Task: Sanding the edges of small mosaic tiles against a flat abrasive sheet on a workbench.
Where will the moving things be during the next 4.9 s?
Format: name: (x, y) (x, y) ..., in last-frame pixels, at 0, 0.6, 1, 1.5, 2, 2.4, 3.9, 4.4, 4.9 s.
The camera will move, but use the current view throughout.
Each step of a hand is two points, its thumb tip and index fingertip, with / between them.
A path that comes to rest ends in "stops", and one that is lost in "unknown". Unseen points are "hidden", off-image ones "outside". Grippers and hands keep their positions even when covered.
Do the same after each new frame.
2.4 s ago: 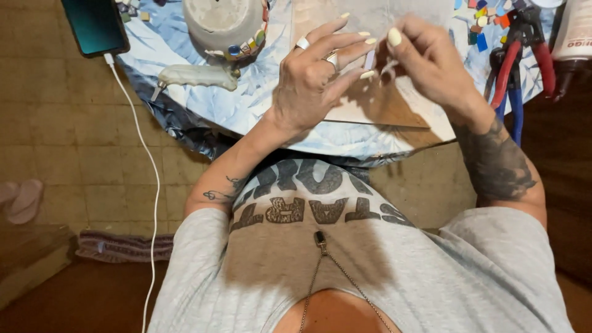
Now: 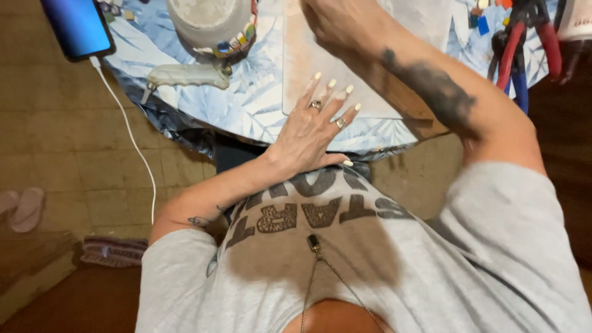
small lavender mosaic tile: hidden hidden hidden (400, 107) (386, 98) (384, 102) hidden hidden hidden
left hand: (348, 161)/(359, 103) (344, 159)/(357, 101) (351, 160)/(360, 103) (384, 110)/(406, 87) (385, 104)/(375, 98) (382, 109)/(382, 93) (358, 157)/(366, 96) stops

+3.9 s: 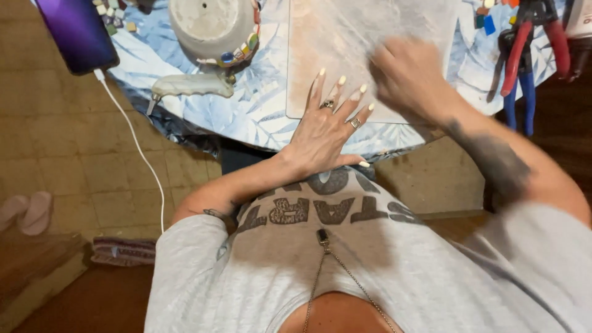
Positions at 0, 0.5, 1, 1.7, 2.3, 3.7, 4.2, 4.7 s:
left hand: (365, 165)/(373, 105) (364, 169)/(374, 105) (361, 166)/(372, 105) (362, 168)/(371, 105) (395, 122)/(400, 99) (363, 153)/(371, 98) stops
right hand: (378, 64)/(384, 71) (422, 98)/(428, 114) unknown

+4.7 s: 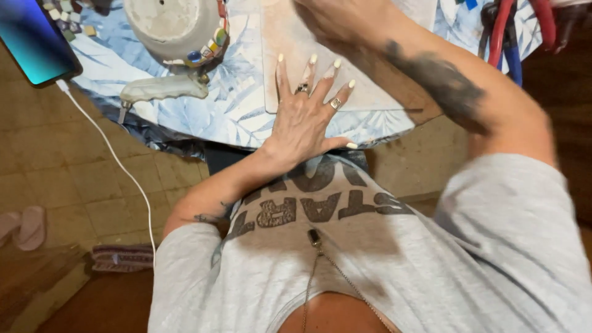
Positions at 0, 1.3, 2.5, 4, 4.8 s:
small lavender mosaic tile: hidden (375, 89) (369, 94) hidden (365, 61)
left hand: (351, 145)/(353, 81) (362, 103)/(374, 84) (365, 103)/(358, 97) (350, 141)/(354, 80) (358, 79)/(363, 49)

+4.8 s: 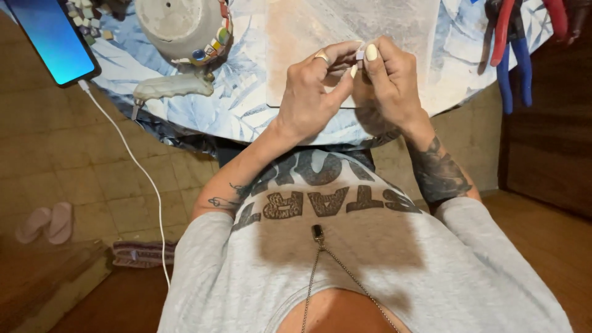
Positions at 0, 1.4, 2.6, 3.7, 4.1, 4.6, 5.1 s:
left hand: (353, 72)/(357, 43) (354, 137)/(357, 72) (353, 136)/(354, 72) (351, 85)/(353, 50) (350, 122)/(354, 76) (347, 128)/(351, 75) (349, 131)/(350, 76)
right hand: (369, 52)/(366, 70) (399, 80)/(405, 83) (336, 26)/(349, 36) (363, 65)/(359, 78) (380, 65)/(388, 72) (386, 72)/(394, 82) unknown

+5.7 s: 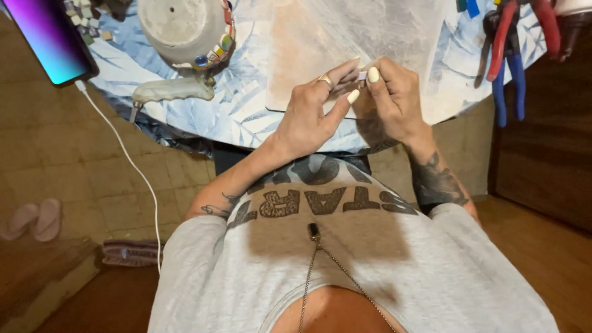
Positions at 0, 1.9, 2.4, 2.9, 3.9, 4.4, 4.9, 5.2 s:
small lavender mosaic tile: (363, 76) hidden hidden (355, 82) (360, 75) (339, 78) (332, 76) hidden
left hand: (352, 96)/(354, 62) (350, 141)/(358, 91) (348, 142)/(356, 90) (348, 94)/(356, 70) (340, 96)/(350, 63) (328, 102)/(334, 69) (326, 106)/(326, 65) (316, 83)/(313, 82)
right hand: (373, 74)/(369, 87) (390, 82)/(395, 93) (406, 103)/(412, 106) (364, 83)/(366, 96) (374, 78)/(363, 87) (360, 90)/(341, 89) (338, 75)/(332, 79) (339, 81)/(342, 76)

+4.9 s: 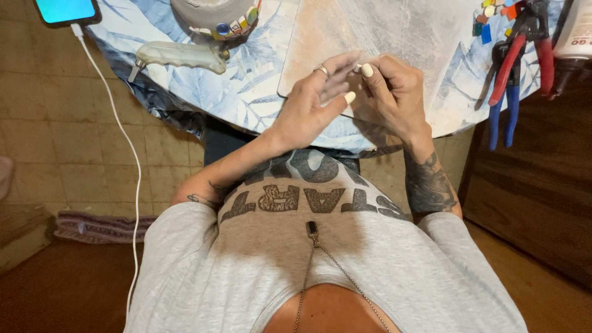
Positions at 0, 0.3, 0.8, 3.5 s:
left hand: (346, 96)/(354, 55) (345, 70)/(340, 69) (340, 68)/(331, 70) (379, 93)/(391, 54)
right hand: (365, 67)/(357, 71) (366, 73)/(369, 69) (351, 68)/(354, 65) outside

